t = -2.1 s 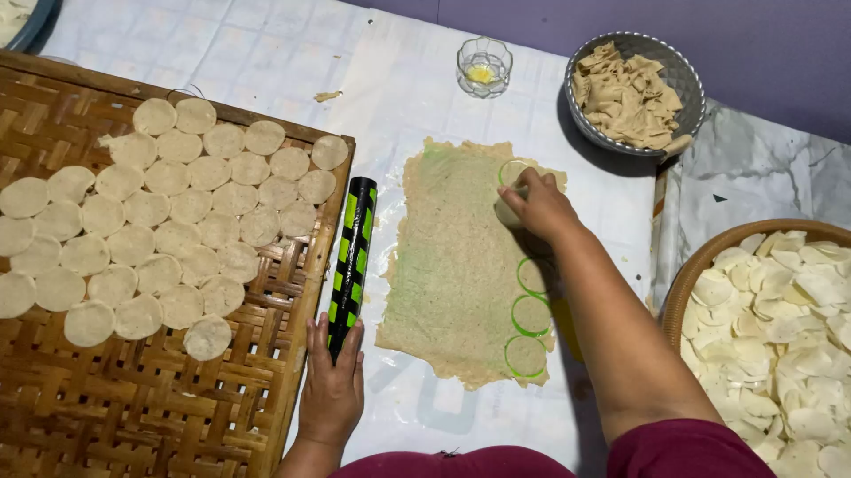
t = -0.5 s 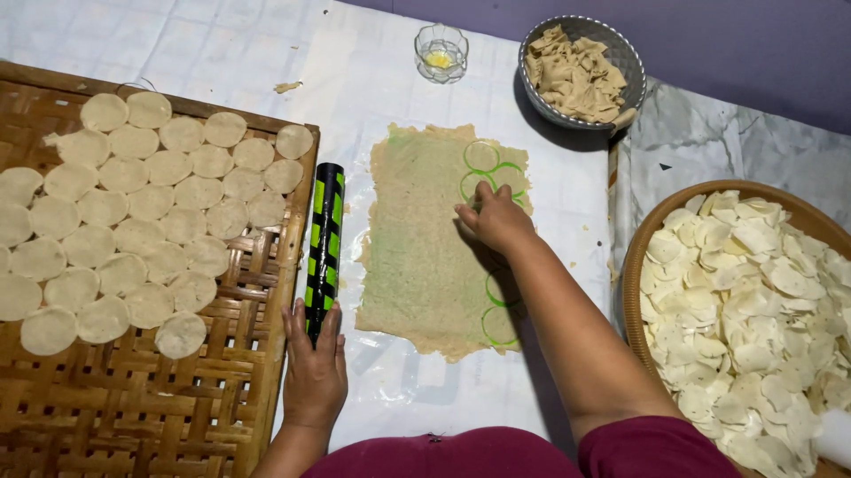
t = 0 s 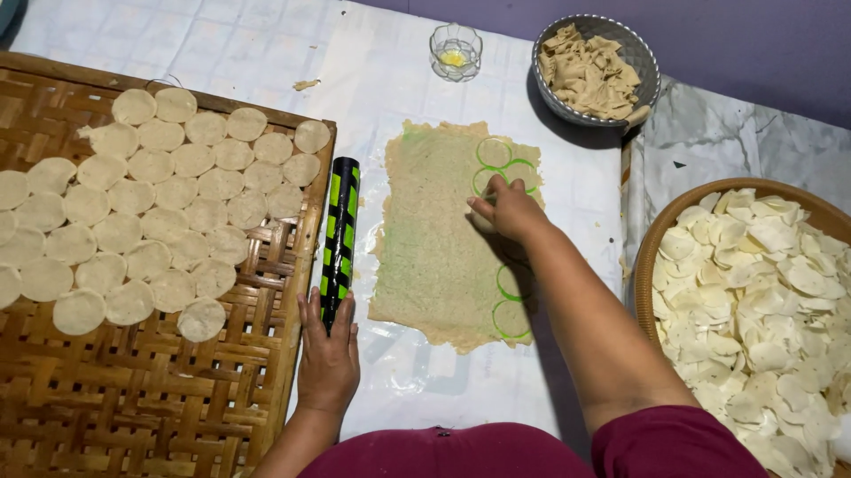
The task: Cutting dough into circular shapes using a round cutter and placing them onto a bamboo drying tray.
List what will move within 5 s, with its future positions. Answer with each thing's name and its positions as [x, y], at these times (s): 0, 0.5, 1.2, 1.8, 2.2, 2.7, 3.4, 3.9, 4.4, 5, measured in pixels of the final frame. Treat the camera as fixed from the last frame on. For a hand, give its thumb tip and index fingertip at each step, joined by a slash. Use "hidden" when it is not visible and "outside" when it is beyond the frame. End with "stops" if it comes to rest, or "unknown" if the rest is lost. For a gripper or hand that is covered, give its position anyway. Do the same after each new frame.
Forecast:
translucent round plastic cutter: [485, 214] [488, 246] [481, 245] [482, 288] [477, 291] [458, 300] [444, 309] [453, 261] [444, 269] [447, 267]
right hand: [471, 200]/[488, 193] [486, 224]/[495, 225] [467, 234]/[486, 229] [467, 278]/[484, 269] [464, 284]/[479, 273] [449, 290]/[461, 269] [425, 313]/[439, 296] [441, 253]/[452, 238] [428, 263]/[443, 251] [433, 256]/[446, 248]

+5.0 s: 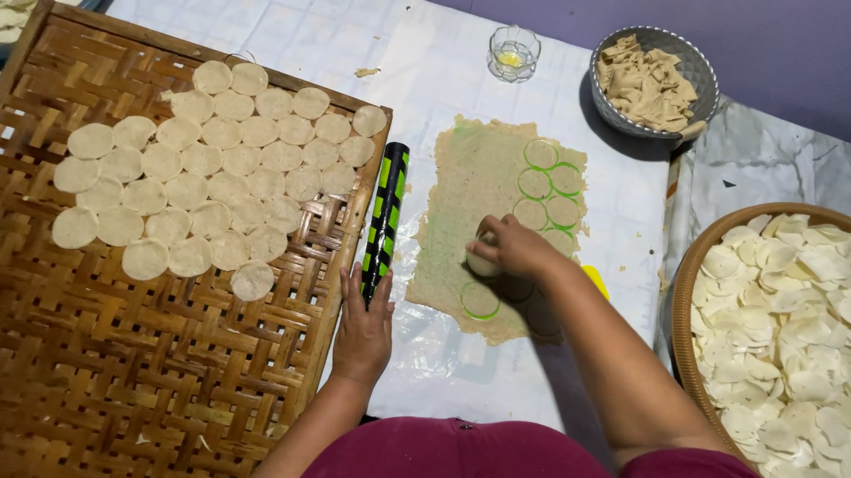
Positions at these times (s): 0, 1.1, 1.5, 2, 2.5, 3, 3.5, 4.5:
translucent round plastic cutter: [484, 256] [488, 217] [508, 178] [500, 180] [499, 179] [509, 140] [505, 149] [482, 126]
right hand: [471, 243]/[484, 237] [475, 215]/[488, 204] [495, 162]/[506, 159] [486, 174]/[499, 168] [483, 175]/[498, 166] [497, 128]/[507, 121] [493, 144]/[504, 133] [470, 124]/[482, 110]

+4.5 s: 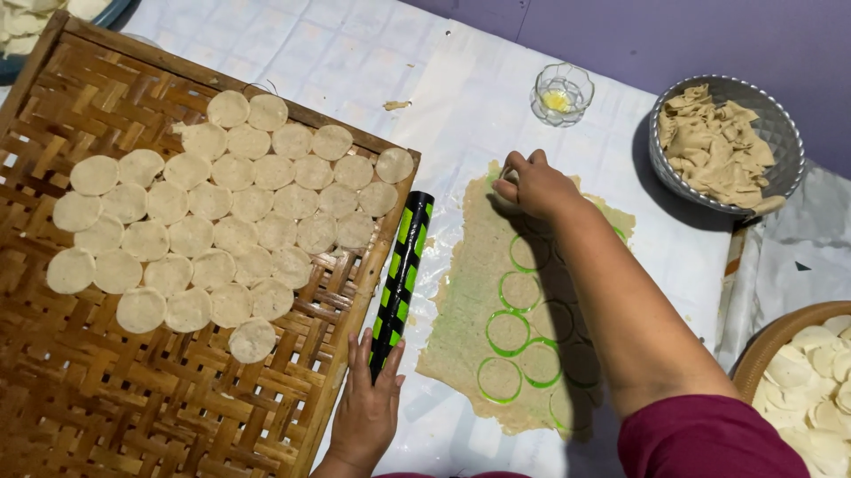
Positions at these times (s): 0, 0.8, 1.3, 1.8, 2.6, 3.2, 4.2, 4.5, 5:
translucent round plastic cutter: [509, 187] [493, 216] [492, 220] [498, 249] [483, 261] [477, 296] [473, 301] [457, 342] [453, 346]
right hand: [496, 185]/[511, 168] [476, 211]/[493, 199] [478, 220]/[493, 202] [489, 234]/[499, 225] [463, 253]/[481, 237] [471, 281]/[479, 272] [465, 291]/[476, 278] [445, 340]/[454, 322] [440, 351]/[452, 332]

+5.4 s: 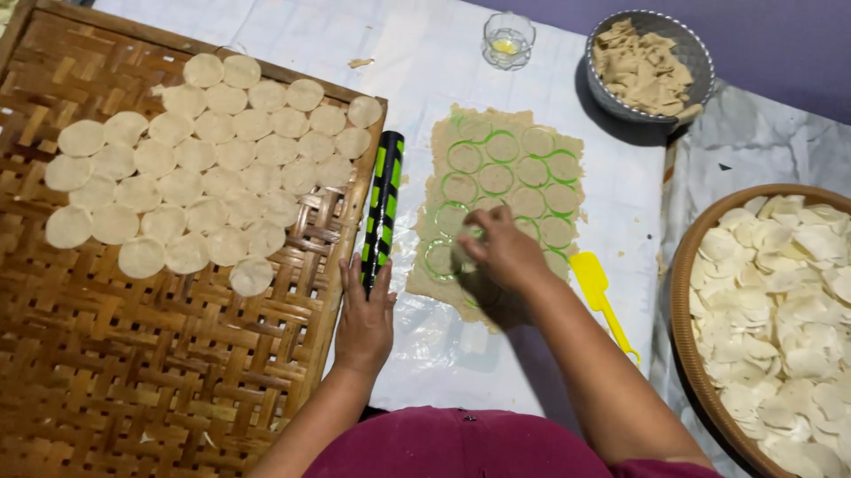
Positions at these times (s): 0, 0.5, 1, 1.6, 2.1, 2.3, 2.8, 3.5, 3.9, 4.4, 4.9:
translucent round plastic cutter: [469, 252] [632, 253] [648, 250] stops
bunch of beige dough trimmings: hidden hidden hidden hidden [560, 329] [554, 331] [514, 328] [494, 334] stops
right hand: [460, 238]/[468, 226] [626, 236]/[672, 222] [589, 295]/[595, 278] [573, 292]/[576, 279] [558, 336]/[567, 323] [553, 338]/[558, 331] [509, 335]/[522, 322] [529, 292]/[534, 290] [533, 290]/[540, 290] [508, 311]/[522, 302] [491, 342]/[509, 331]

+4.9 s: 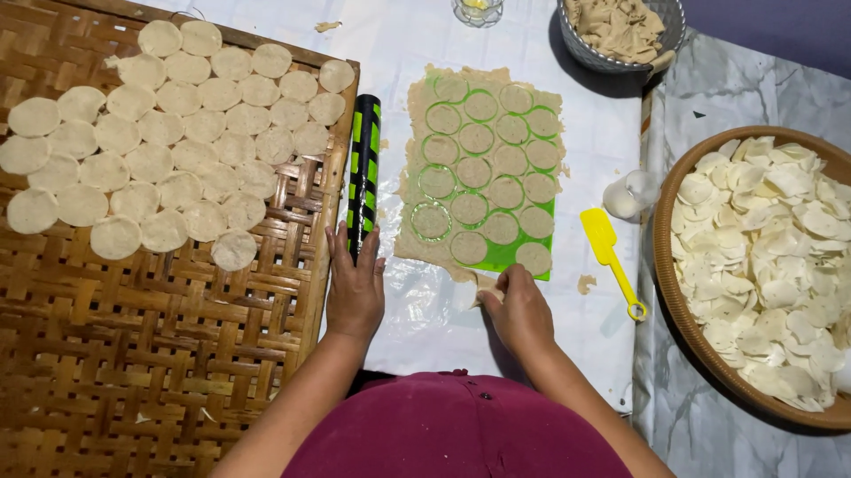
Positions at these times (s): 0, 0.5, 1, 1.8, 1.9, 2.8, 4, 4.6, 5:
bunch of beige dough trimmings: [484, 285] [457, 274] [436, 251] [416, 159] [420, 153] [412, 105] [495, 58] [540, 55] [610, 112]
right hand: [484, 297]/[501, 286] [457, 292]/[466, 272] [438, 256]/[443, 245] [417, 165]/[423, 152] [428, 165]/[427, 151] [417, 110]/[424, 102] [503, 52]/[470, 42] [568, 48]/[566, 37] [646, 112]/[648, 106]

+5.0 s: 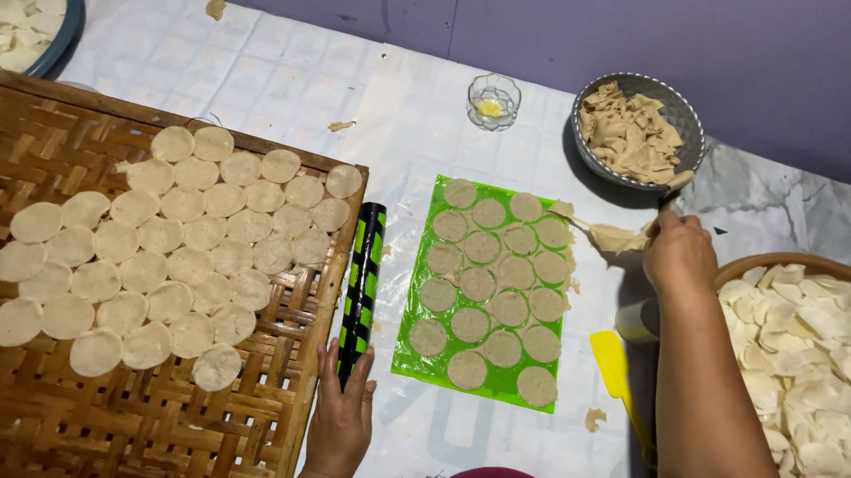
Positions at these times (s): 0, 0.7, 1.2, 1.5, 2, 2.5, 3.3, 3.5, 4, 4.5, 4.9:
bunch of beige dough trimmings: [616, 236] [576, 217] [582, 245] [583, 270] [595, 306] [649, 306] stops
right hand: [654, 240]/[655, 233] [575, 209]/[580, 206] [575, 239]/[577, 230] [575, 265]/[578, 265] [587, 289]/[591, 286] [569, 318]/[579, 314] [593, 324]/[595, 331] [599, 309]/[601, 300] [602, 269]/[602, 265] [590, 247]/[592, 248] [589, 238]/[591, 240]

